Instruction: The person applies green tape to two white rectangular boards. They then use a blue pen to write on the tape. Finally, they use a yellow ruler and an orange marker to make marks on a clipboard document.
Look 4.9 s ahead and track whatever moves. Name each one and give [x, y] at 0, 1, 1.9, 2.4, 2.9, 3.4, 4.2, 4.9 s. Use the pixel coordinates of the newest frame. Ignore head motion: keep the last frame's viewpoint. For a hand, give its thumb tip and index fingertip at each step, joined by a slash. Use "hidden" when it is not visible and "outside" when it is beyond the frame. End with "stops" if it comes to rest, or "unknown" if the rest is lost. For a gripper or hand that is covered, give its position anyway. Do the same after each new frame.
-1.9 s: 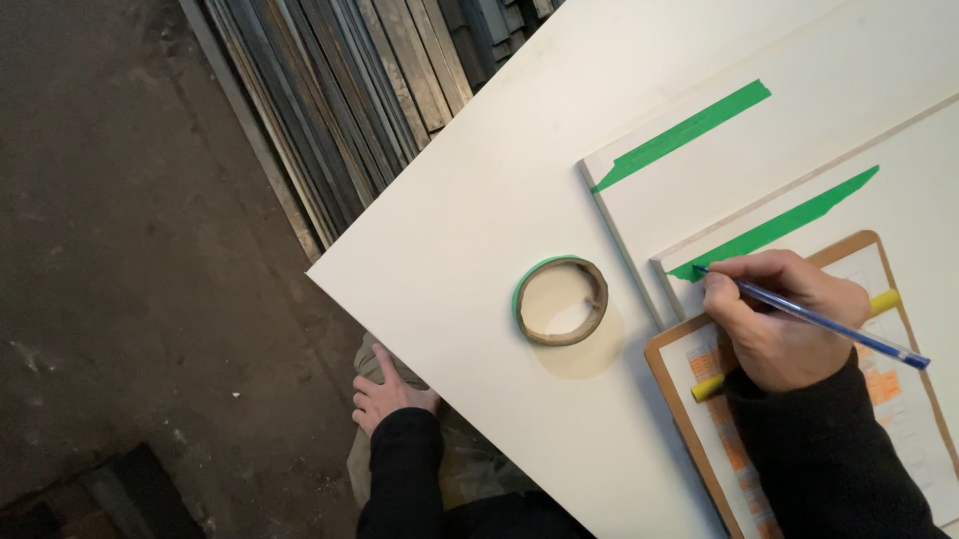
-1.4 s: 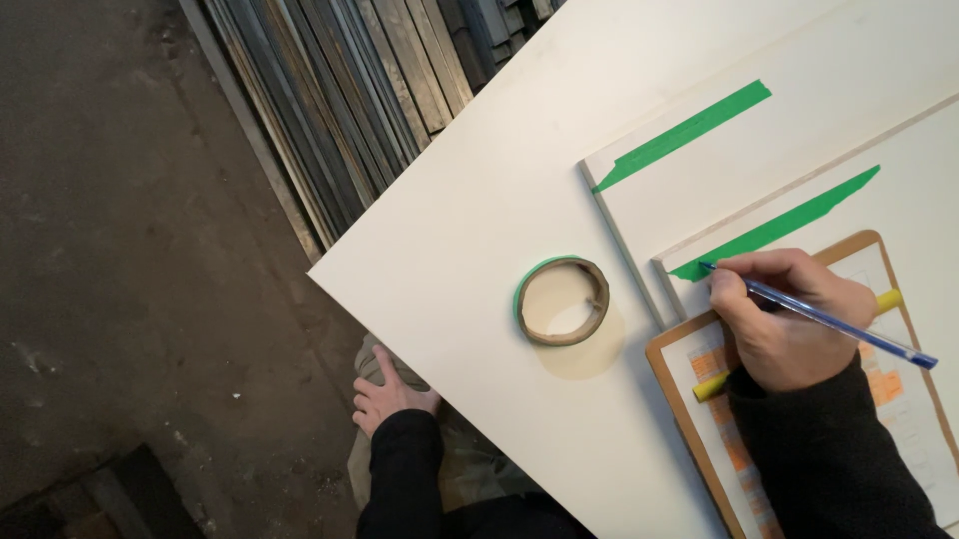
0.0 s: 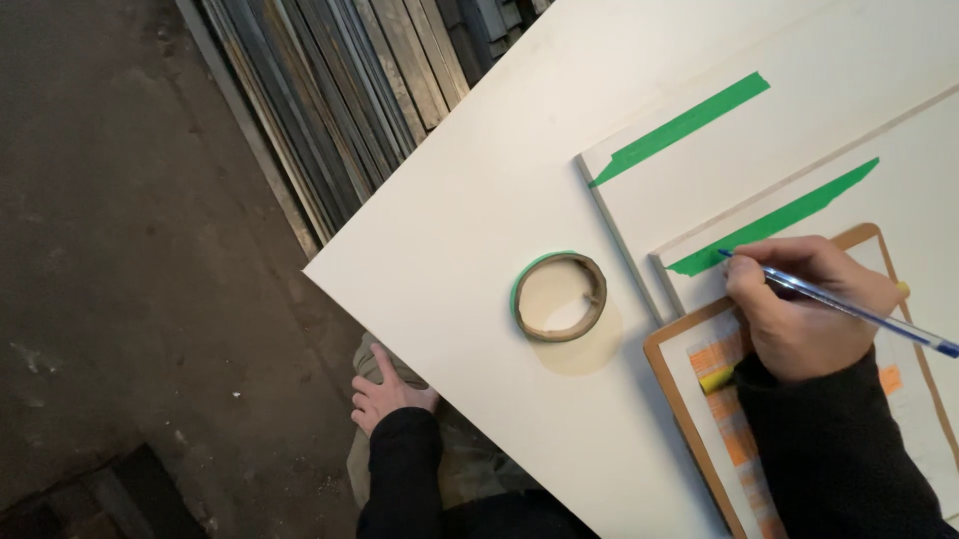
blue ballpoint pen: [841, 302] [841, 303] [842, 294] [840, 291] [851, 291] [856, 284] [855, 271] [868, 274]
right hand: [739, 254]/[748, 261] [737, 251]/[745, 260] [743, 243]/[749, 251] [746, 241]/[749, 250] [754, 234]/[757, 243] [756, 238]/[760, 248] [762, 225]/[771, 225] [776, 221]/[781, 230]

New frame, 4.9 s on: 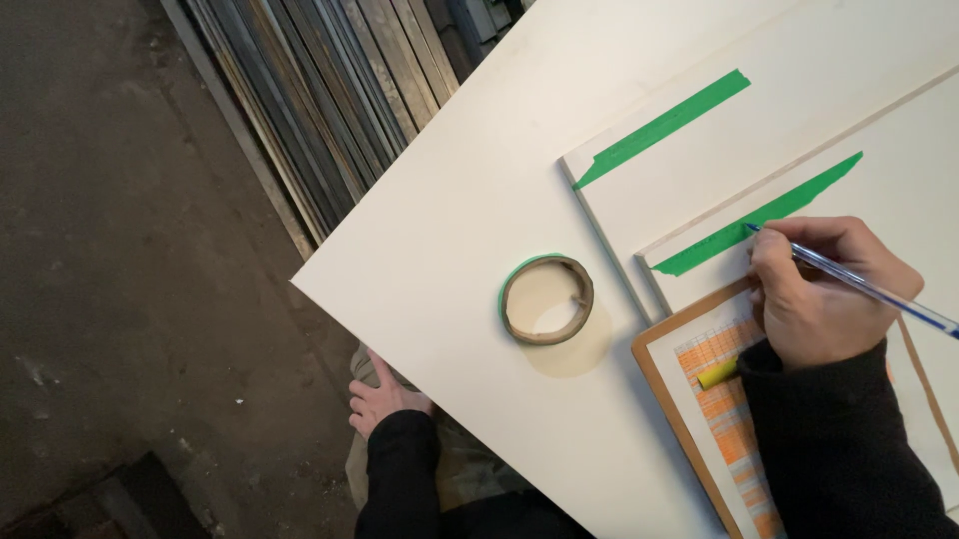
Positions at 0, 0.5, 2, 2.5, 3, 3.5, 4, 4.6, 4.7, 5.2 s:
blue ballpoint pen: [860, 281] [870, 286] [709, 198] [682, 193] [685, 188] [724, 196] [804, 341] [779, 353] [781, 350] [794, 352]
right hand: [767, 226]/[773, 235] [772, 225]/[776, 239] [649, 168]/[655, 171] [640, 163]/[644, 167] [635, 158]/[642, 164] [667, 141]/[670, 157] [728, 275]/[732, 276] [713, 279]/[717, 276] [715, 280]/[719, 277] [723, 279]/[726, 281]

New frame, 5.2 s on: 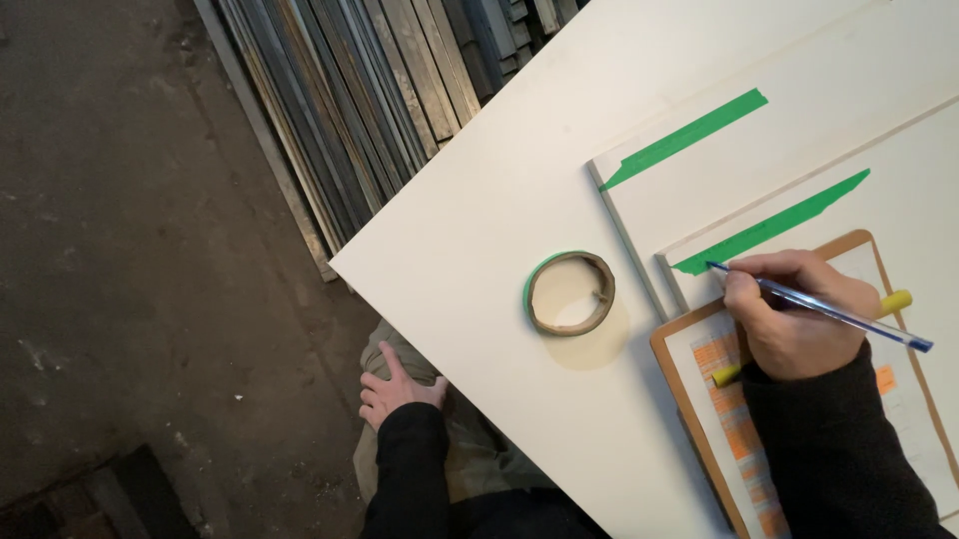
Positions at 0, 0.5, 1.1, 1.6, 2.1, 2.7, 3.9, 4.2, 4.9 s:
blue ballpoint pen: [820, 305] [914, 324] outside outside outside stops
brown clipboard with printed sheet: [836, 430] [836, 430] [852, 402] [835, 405] [822, 441] stops
yellow ruler: [812, 340] [812, 340] [812, 340] [812, 340] [812, 340] [812, 340] [916, 407] [901, 395] [902, 389]
black highlighter cap: hidden hidden outside outside outside outside [899, 470] [875, 426] [892, 442]
left hand: [449, 374]/[378, 343] [447, 376]/[383, 338] [703, 390]/[687, 344] [786, 387]/[814, 316] [877, 456]/[881, 402] outside [853, 443]/[943, 415] [829, 433]/[926, 392] [850, 433]/[935, 397]
right hand: [738, 268]/[740, 271] [813, 256]/[806, 267] [923, 451]/[932, 445] [911, 507]/[900, 526] outside outside outside outside [958, 443]/outside

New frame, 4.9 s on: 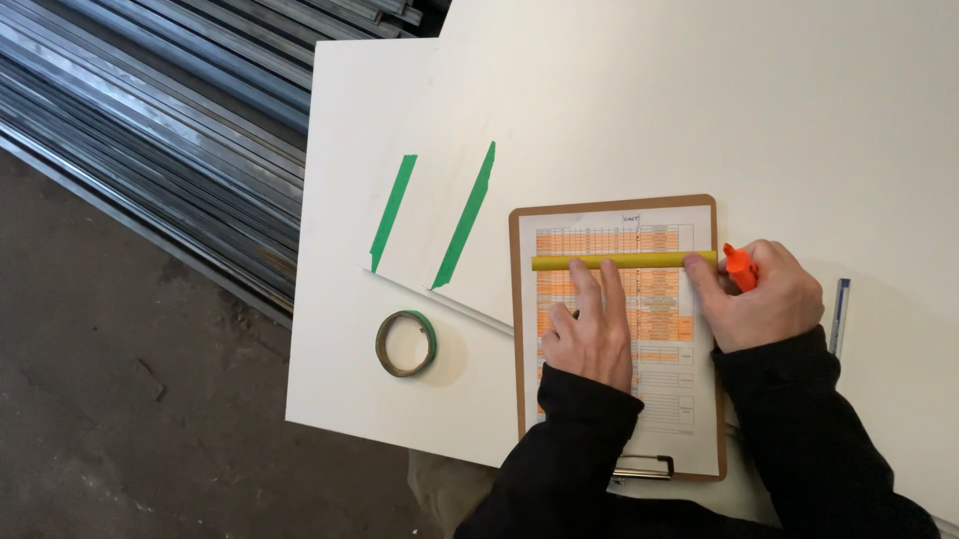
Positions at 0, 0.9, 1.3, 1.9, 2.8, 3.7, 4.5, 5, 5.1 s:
yellow ruler: [625, 260] [622, 253] [628, 255] [625, 256] [569, 258] [576, 259] [499, 255] stops
orange highlighter: [740, 269] [746, 268] [747, 270] [779, 255] [585, 253] [562, 249] [565, 242] [571, 245] [573, 244]
left hand: [595, 318]/[600, 263] [592, 318]/[600, 261] [590, 324]/[603, 262] [587, 322]/[602, 264] [593, 311]/[573, 266] [605, 322]/[591, 292] [594, 308]/[579, 268] [588, 302]/[571, 262] [585, 303]/[569, 263]
right hand: [694, 263]/[737, 287] [705, 254]/[750, 289] [709, 254]/[751, 289] [774, 252]/[773, 285] [569, 251]/[578, 237] [540, 250]/[553, 238] [538, 250]/[558, 234] [545, 252]/[566, 237] [549, 250]/[568, 235]

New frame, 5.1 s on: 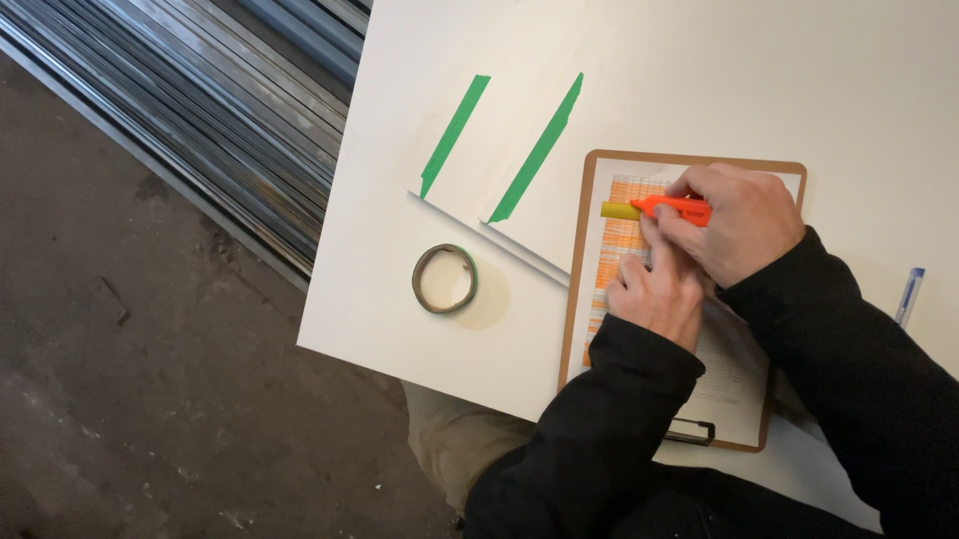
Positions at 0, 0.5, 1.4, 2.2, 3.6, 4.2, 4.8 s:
blue ballpoint pen: [905, 311] [905, 311] [905, 311] [905, 311] [905, 311] [905, 311] [892, 365]
yellow ruler: [623, 211] [635, 213] [684, 217] [689, 222] [684, 221] [692, 221] [715, 260]
orange highlighter: [679, 210] [698, 211] [743, 219] [769, 224] [803, 228] [855, 222] [890, 184]
left hand: [674, 275]/[666, 230] [669, 274]/[662, 226] [662, 267]/[669, 222] [654, 267]/[664, 223] [642, 268]/[658, 224] [640, 269]/[659, 222] [652, 301]/[670, 257]
right hand: [658, 212]/[679, 199] [678, 213]/[698, 201] [719, 222]/[741, 210] [746, 228]/[768, 216] [774, 232]/[802, 222] [823, 221]/[853, 214] [889, 322]/[915, 341]

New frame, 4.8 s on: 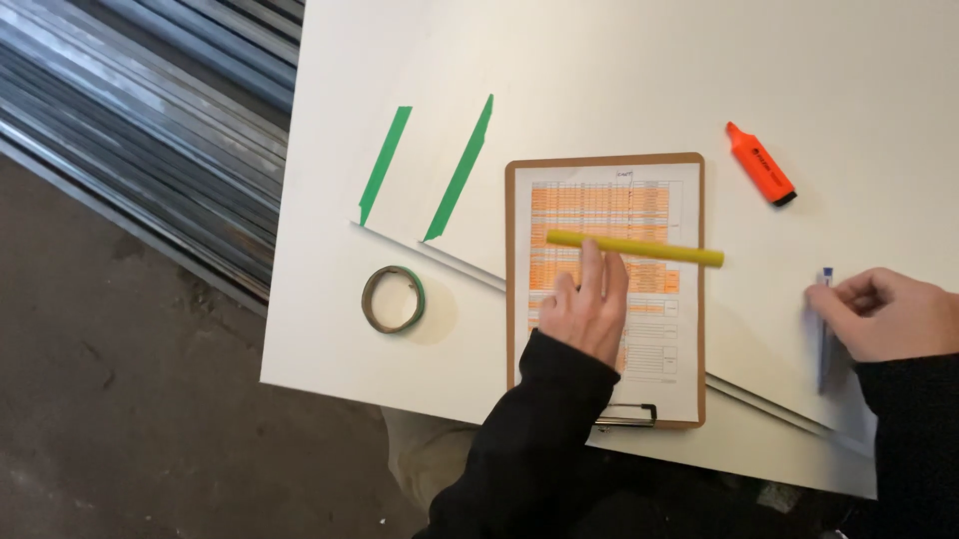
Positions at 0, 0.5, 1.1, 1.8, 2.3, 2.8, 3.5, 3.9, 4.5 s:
blue ballpoint pen: [824, 331] [708, 301] [816, 255] [715, 215] [711, 212] [715, 211] [773, 311] [759, 346] [789, 213]
orange highlighter: [761, 165] [761, 165] [761, 165] [761, 165] [761, 165] [761, 165] [761, 165] [761, 165] [725, 211]
black highlighter cap: hidden [660, 364] hidden hidden hidden hidden [574, 311] [609, 337] [590, 328]
left hand: [589, 293]/[598, 250] [710, 360]/[696, 375] [662, 310]/[633, 273] [627, 275]/[606, 228] [625, 275]/[604, 226] [627, 275]/[605, 225] [583, 323]/[592, 265] [627, 360]/[614, 297] [605, 344]/[585, 296]
right hand: [816, 291]/[842, 306] [727, 280]/[716, 252] [734, 233]/[712, 242] [654, 201]/[659, 196] [650, 199]/[655, 194] [654, 198]/[659, 193] [734, 285]/[716, 272] [723, 328]/[701, 327] [723, 236]/[743, 206]

